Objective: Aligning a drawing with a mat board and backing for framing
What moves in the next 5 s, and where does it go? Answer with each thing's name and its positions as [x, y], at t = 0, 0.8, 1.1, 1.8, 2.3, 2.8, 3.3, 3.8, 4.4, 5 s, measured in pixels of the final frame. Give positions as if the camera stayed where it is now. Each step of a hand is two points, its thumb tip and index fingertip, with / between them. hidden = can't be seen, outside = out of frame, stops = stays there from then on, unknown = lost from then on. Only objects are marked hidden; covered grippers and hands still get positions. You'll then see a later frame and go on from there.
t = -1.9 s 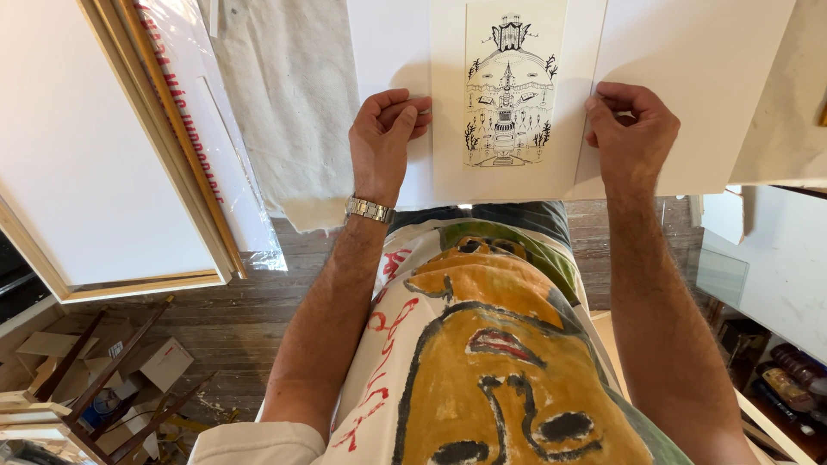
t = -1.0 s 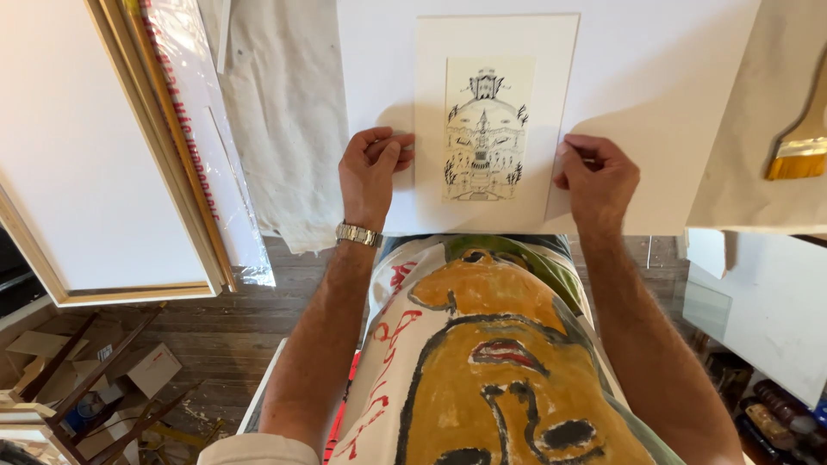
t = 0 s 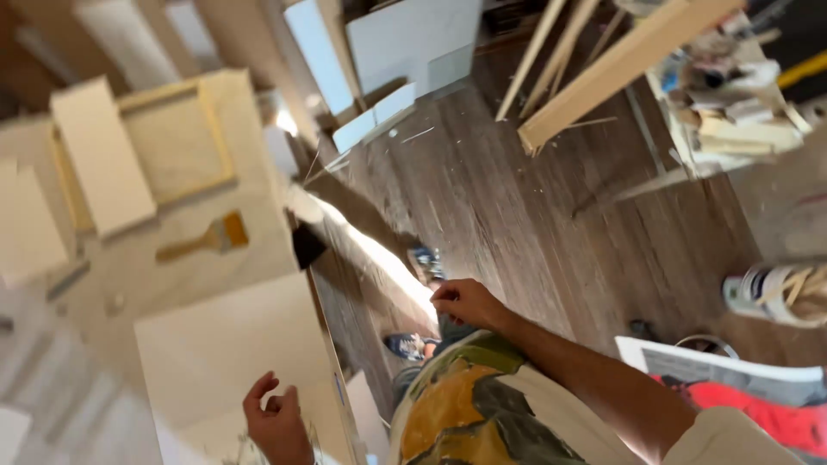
left hand: [287, 392]/[268, 378] [690, 168]/[688, 132] [781, 164]/[804, 142] outside outside outside outside outside outside outside
right hand: [432, 306]/[432, 306] [676, 250]/[667, 242] [748, 259]/[734, 257] outside outside outside outside outside outside outside

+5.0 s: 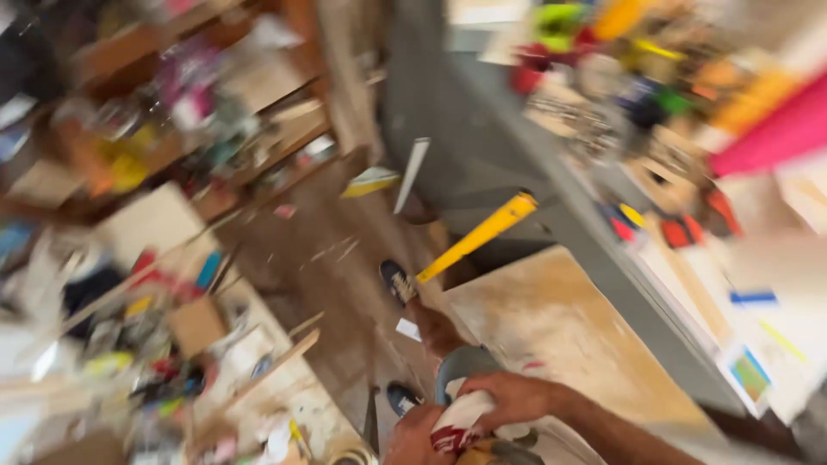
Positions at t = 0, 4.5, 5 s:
right hand: [478, 431]/[458, 400] outside outside

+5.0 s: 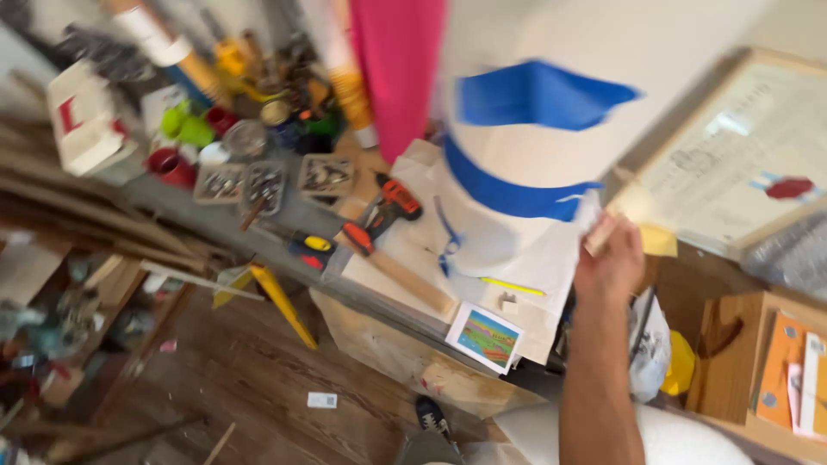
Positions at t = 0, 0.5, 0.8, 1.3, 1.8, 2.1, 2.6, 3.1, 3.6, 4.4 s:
pair of cream paper strips: [623, 209] [362, 461] outside outside outside outside outside outside outside outside
right hand: [620, 214]/[618, 227] [368, 446]/[357, 455] outside outside outside outside outside outside outside outside

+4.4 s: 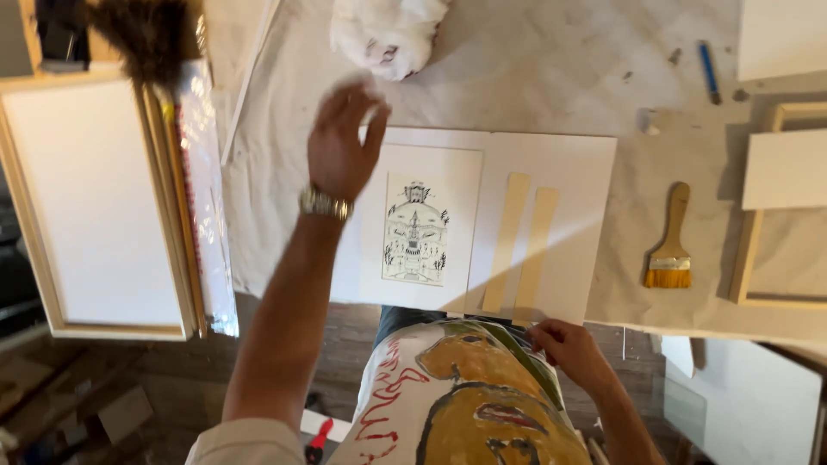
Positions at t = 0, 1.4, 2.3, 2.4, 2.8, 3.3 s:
left hand: [387, 113]/[382, 107] [298, 402]/[290, 387] [321, 228]/[302, 218] [314, 204]/[295, 188] [318, 182]/[308, 176] [334, 248]/[331, 244]
right hand: [532, 332]/[529, 341] [310, 359]/[314, 356] [324, 268]/[327, 250] [325, 269]/[334, 246] [337, 242]/[341, 221] [314, 268]/[317, 251]

